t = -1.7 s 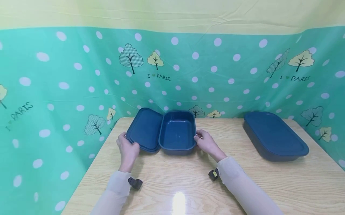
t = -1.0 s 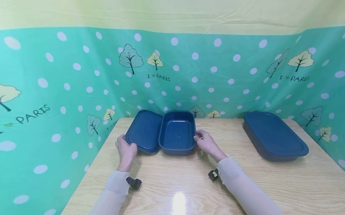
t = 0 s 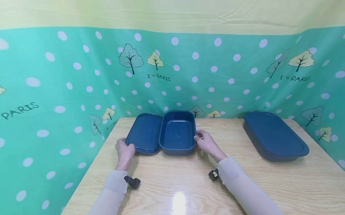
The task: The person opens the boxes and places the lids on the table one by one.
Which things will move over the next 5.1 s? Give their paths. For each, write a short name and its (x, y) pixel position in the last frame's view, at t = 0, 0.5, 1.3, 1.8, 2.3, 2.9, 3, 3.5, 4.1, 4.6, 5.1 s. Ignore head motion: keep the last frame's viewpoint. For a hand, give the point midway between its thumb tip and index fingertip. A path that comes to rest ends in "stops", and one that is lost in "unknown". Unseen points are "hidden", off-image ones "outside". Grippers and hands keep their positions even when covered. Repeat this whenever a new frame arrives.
left hand: (123, 144) (123, 145) (123, 147) (123, 147) (123, 147) (129, 139) (132, 136) (144, 129) (161, 126) (176, 126) (190, 128)
right hand: (193, 135) (193, 135) (193, 135) (193, 135) (193, 135) (196, 134) (197, 133) (205, 131) (216, 131) (223, 133) (232, 132)

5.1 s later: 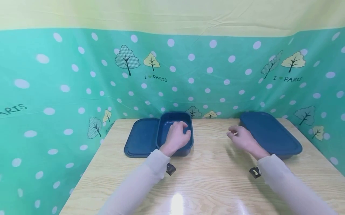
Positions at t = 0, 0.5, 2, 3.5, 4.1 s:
left hand: (186, 129) (195, 130) (223, 136) (250, 146) (253, 143)
right hand: (228, 131) (237, 129) (267, 124) (290, 126) (291, 129)

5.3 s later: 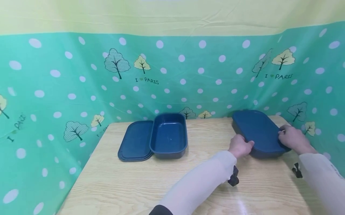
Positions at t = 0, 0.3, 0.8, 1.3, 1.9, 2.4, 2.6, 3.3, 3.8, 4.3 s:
large dark blue plastic box: (259, 139) (260, 139) (258, 139) (256, 139) (253, 139) (250, 139) (249, 139) (247, 140) (245, 139) (243, 139)
large dark blue plastic lid: (260, 131) (261, 131) (259, 131) (257, 131) (254, 131) (251, 131) (250, 131) (248, 131) (245, 131) (244, 130)
left hand: (250, 145) (249, 144) (245, 140) (241, 139) (238, 139) (235, 138) (234, 138) (231, 138) (229, 138) (228, 137)
right hand: (282, 131) (282, 131) (279, 131) (277, 131) (273, 131) (271, 131) (270, 131) (267, 131) (265, 131) (264, 131)

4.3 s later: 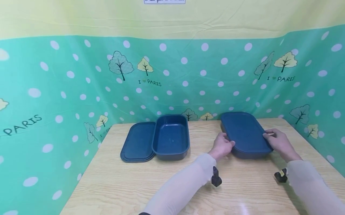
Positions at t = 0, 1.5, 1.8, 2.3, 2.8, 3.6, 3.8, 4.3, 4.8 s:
large dark blue plastic box: (245, 141) (241, 141) (240, 141) (239, 141) (238, 140) (235, 140) (234, 140) (232, 140) (230, 140)
large dark blue plastic lid: (246, 132) (241, 132) (240, 132) (239, 132) (238, 132) (235, 132) (234, 132) (232, 131) (230, 131)
left hand: (230, 139) (224, 138) (224, 138) (223, 139) (221, 139) (218, 139) (217, 139) (216, 138) (214, 138)
right hand: (266, 133) (260, 133) (260, 133) (259, 133) (258, 133) (255, 133) (254, 132) (252, 132) (250, 132)

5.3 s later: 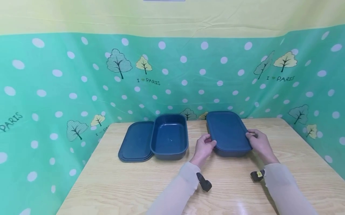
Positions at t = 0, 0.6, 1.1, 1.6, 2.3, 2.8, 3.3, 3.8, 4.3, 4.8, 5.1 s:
large dark blue plastic box: (228, 139) (227, 139) (225, 139) (223, 139) (221, 140) stops
large dark blue plastic lid: (228, 131) (226, 131) (225, 131) (223, 131) stops
left hand: (212, 138) (211, 139) (209, 139) (207, 139) (203, 138) stops
right hand: (248, 132) (247, 132) (244, 131) (242, 132) (240, 131) stops

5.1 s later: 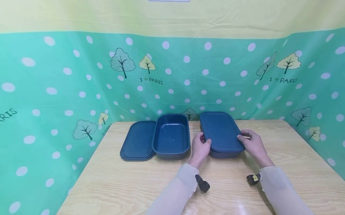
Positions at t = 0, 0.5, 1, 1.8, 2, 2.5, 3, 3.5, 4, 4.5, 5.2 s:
right hand: (239, 133) (239, 133) (240, 133) (234, 132) (230, 133) (223, 138) (217, 144) (214, 147) (214, 150) stops

